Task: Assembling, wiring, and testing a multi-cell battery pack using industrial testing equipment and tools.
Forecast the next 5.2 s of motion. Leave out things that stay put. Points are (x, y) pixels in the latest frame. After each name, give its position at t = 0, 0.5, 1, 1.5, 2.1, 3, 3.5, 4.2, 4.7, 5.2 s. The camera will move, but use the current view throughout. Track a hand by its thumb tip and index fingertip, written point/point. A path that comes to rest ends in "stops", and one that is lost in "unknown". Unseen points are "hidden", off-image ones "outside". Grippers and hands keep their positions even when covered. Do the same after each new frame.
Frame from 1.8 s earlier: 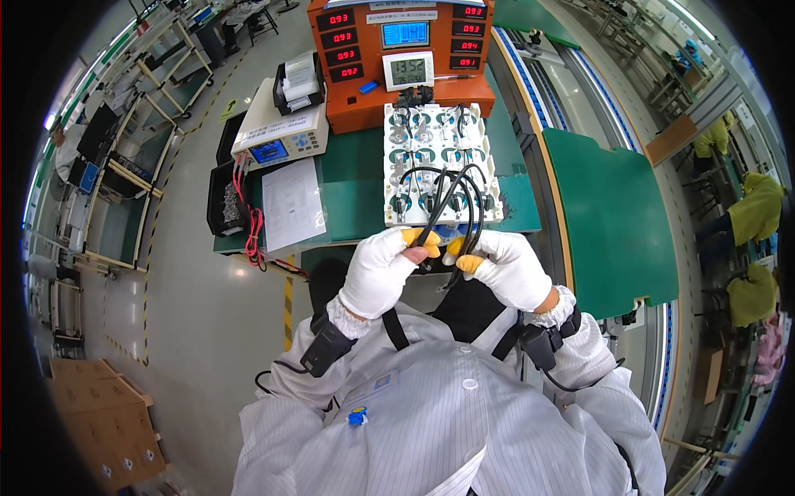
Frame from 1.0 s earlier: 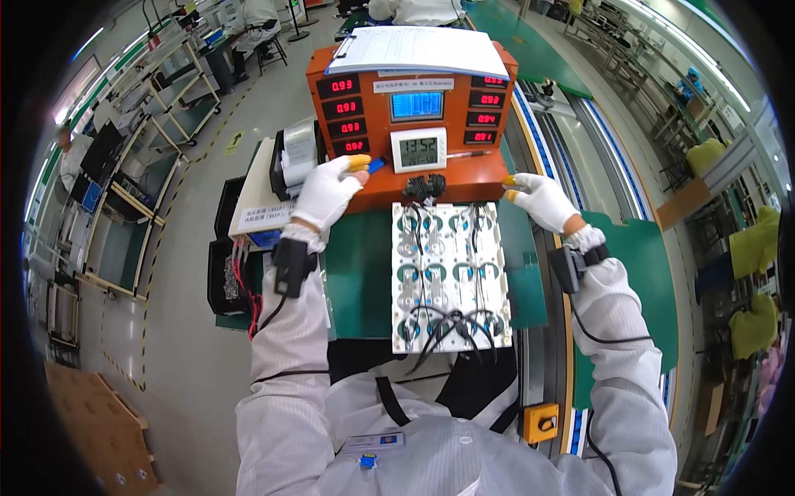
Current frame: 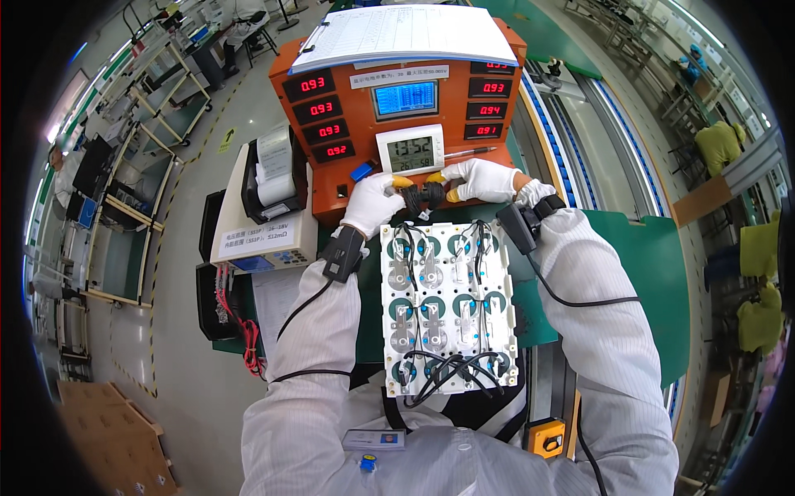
left hand: (405, 196)/(407, 187) (403, 198)/(406, 188) (404, 199)/(407, 190) (406, 198)/(407, 187) (408, 199)/(411, 187) (407, 197)/(410, 187) (407, 198)/(411, 188) (406, 197)/(409, 188) (412, 194)/(410, 169) (416, 200)/(418, 172)
right hand: (448, 197)/(436, 186) (447, 196)/(435, 183) (452, 197)/(436, 187) (445, 191)/(434, 184) (436, 195)/(436, 185) (439, 194)/(437, 185) (434, 195)/(438, 186) (434, 194)/(440, 187) (446, 190)/(432, 167) (437, 214)/(433, 176)

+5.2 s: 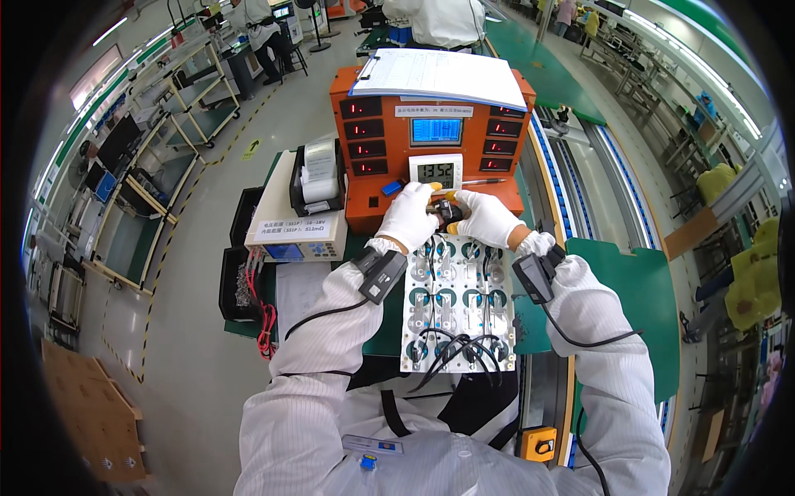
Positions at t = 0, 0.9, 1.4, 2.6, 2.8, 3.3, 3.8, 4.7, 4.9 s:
battery pack with blue cells and white frame: (458, 304) (458, 304) (458, 304) (458, 304) (458, 304) (458, 304) (458, 303) (444, 298) (442, 302)
bunch of long black cables: (458, 348) (458, 348) (458, 348) (458, 348) (458, 348) (458, 348) (458, 348) (389, 304) (381, 315)
black test connector plugs: (447, 211) (444, 212) (445, 213) (439, 209) (450, 214) (445, 218) (445, 226) (517, 267) (540, 258)
left hand: (433, 215)/(437, 192) (436, 216)/(433, 198) (437, 213)/(431, 204) (435, 213)/(433, 203) (439, 218)/(433, 210) (390, 287)/(384, 279) (436, 382)/(447, 369) (367, 283)/(384, 296) (376, 333)/(377, 306)
right hand: (451, 227)/(450, 197) (463, 217)/(457, 205) (462, 216)/(456, 207) (452, 224)/(449, 199) (448, 230)/(450, 210) (453, 233)/(451, 219) (451, 244)/(439, 231) (503, 277)/(506, 266) (527, 271)/(533, 257)

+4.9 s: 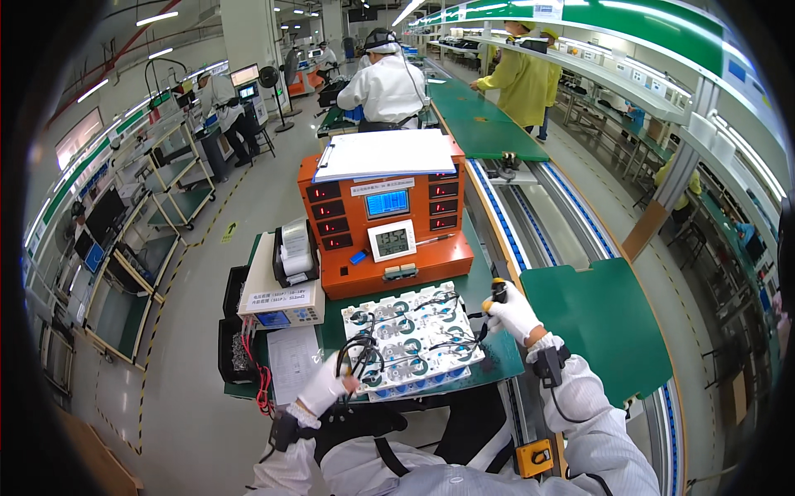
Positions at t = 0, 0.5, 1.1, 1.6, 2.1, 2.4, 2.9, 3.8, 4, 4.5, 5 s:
battery pack with blue cells and white frame: (412, 341) (412, 341) (412, 341) (414, 338) (412, 336) (418, 328) stops
bunch of long black cables: (360, 355) (322, 346) (456, 329) (418, 322) (418, 322) (418, 322) (418, 322) (409, 383) (412, 384) (430, 385) (430, 389)
left hand: (361, 374)/(360, 354) (304, 342)/(308, 324) (340, 378)/(335, 370) (362, 390)/(376, 401) (329, 335)/(343, 356) (352, 264)/(362, 290) (339, 307)/(346, 321) (411, 409)/(392, 388) (406, 414)/(394, 397) (412, 400)/(418, 398) (411, 426)/(409, 416)
right hand: (487, 306)/(492, 293) (505, 322)/(517, 277) (503, 313)/(494, 332) (446, 276)/(458, 290) (482, 302)/(481, 328) (485, 346)/(472, 368) (459, 386)/(456, 395) (413, 396)/(421, 394) (423, 398)/(427, 398) (453, 394)/(449, 394) (463, 429)/(465, 424)

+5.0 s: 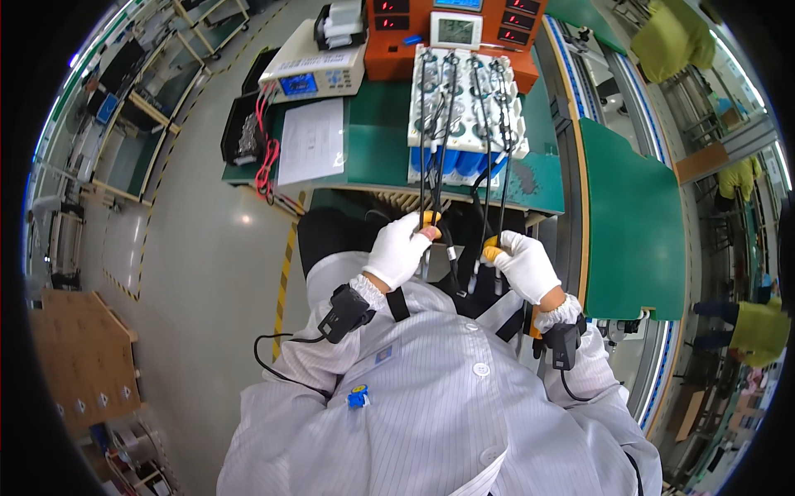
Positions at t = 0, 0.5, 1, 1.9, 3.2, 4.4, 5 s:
white slotted cover plate: hidden hidden hidden hidden (360, 240) (531, 136) (467, 97)
left hand: (429, 228)/(429, 218) (378, 206)/(372, 203) (390, 229)/(386, 231) (387, 233)/(383, 236) (317, 251)/(317, 248) (429, 109)/(424, 99) (429, 90)/(411, 85)
right hand: (488, 249)/(490, 246) (564, 182)/(565, 183) (600, 232)/(598, 231) (595, 230)/(591, 228) (549, 177)/(553, 177) (567, 145)/(558, 128) (499, 97)/(516, 95)

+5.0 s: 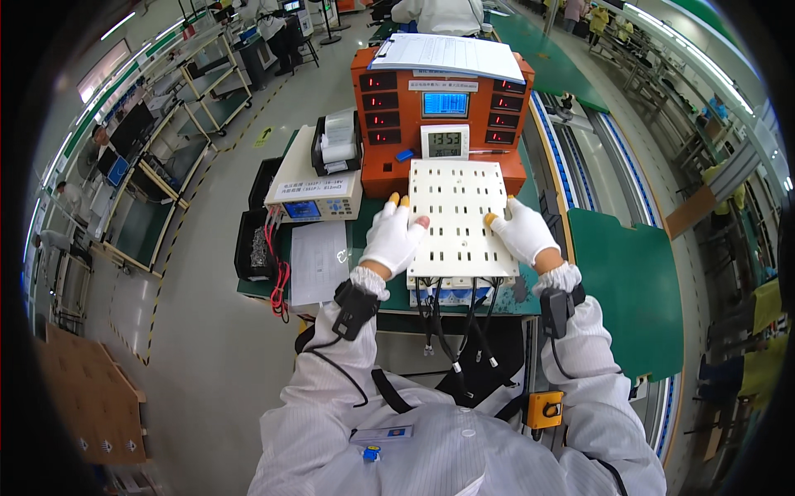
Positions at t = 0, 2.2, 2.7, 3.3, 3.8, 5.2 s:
teal electric screwdriver: hidden hidden hidden (606, 280) (619, 282) (643, 300)
left hand: (424, 219)/(407, 209) (414, 252)/(416, 220) (276, 217)/(270, 204) (258, 250)/(258, 248) (246, 230)/(242, 235) (500, 275)/(503, 279)

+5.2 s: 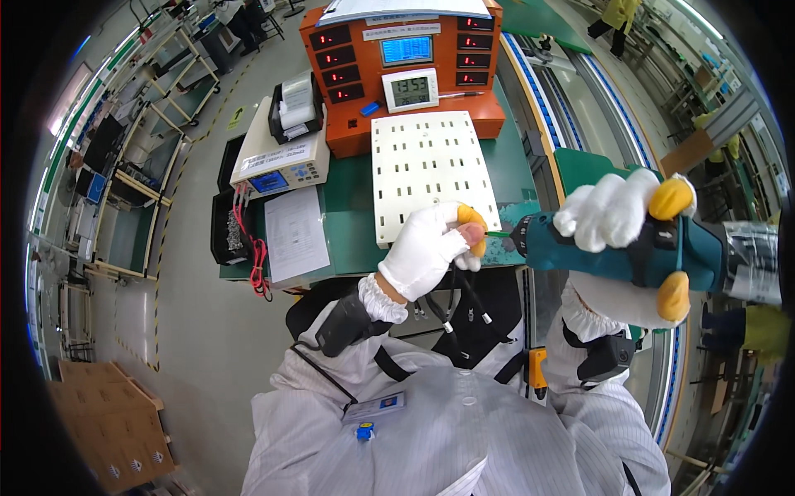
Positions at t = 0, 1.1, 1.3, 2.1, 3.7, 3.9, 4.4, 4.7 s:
teal electric screwdriver: (652, 252) (587, 139) (610, 130) (653, 137) (654, 234) (668, 232) (647, 229) (659, 253)
left hand: (479, 226)/(483, 229) (473, 233)/(479, 200) (464, 234)/(475, 206) (314, 192)/(314, 158) (224, 220)/(224, 214) (223, 202)/(224, 202) (435, 282)/(425, 273) (457, 278)/(450, 267)
right hand: (675, 306)/(678, 174) (529, 172)/(533, 136) (506, 182)/(523, 147) (610, 172)/(589, 122) (627, 263)/(616, 215) (639, 262)/(629, 208) (607, 251)/(578, 188) (598, 289)/(589, 209)

